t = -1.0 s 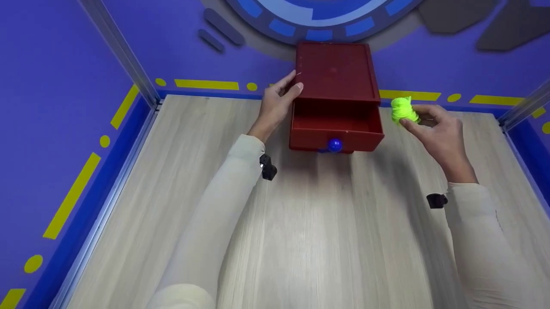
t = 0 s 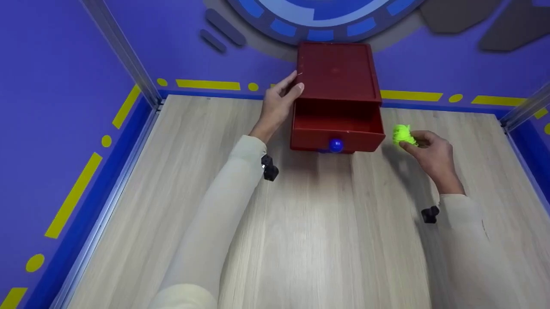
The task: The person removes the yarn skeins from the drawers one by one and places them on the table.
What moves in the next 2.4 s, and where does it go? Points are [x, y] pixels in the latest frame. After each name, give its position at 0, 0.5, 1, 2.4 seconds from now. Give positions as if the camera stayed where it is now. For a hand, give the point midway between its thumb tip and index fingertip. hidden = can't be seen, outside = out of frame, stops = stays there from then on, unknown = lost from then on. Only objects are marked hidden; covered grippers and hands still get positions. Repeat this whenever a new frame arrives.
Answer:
neon green yarn skein: [404, 136] [403, 145] [402, 149] [401, 152]
right hand: [407, 142] [406, 150] [406, 154] [409, 141]

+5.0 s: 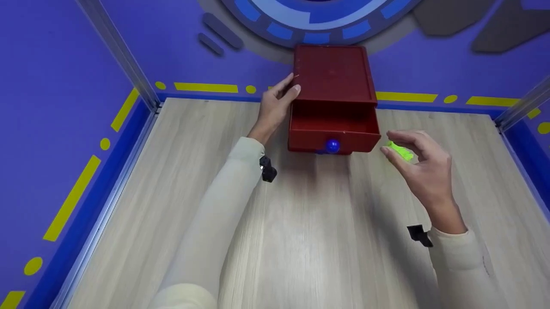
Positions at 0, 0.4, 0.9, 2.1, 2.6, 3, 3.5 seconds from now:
red drawer with blue knob: [333, 132] [333, 132] [333, 132] [333, 130] [333, 124] [332, 119] [332, 114]
right hand: [389, 148] [368, 155] [345, 156] [336, 150] [337, 140] [336, 132] [336, 126]

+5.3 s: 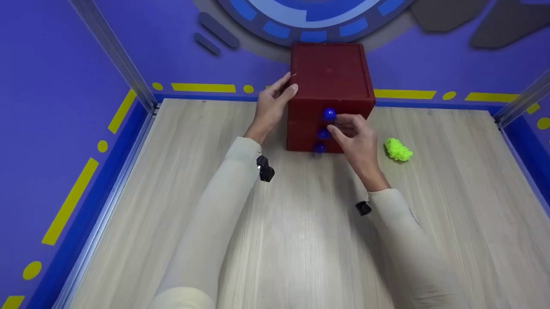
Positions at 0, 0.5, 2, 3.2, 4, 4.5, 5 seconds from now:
right hand: [335, 127] [332, 133] [328, 138] [327, 139] [326, 139] [327, 141] [327, 149]

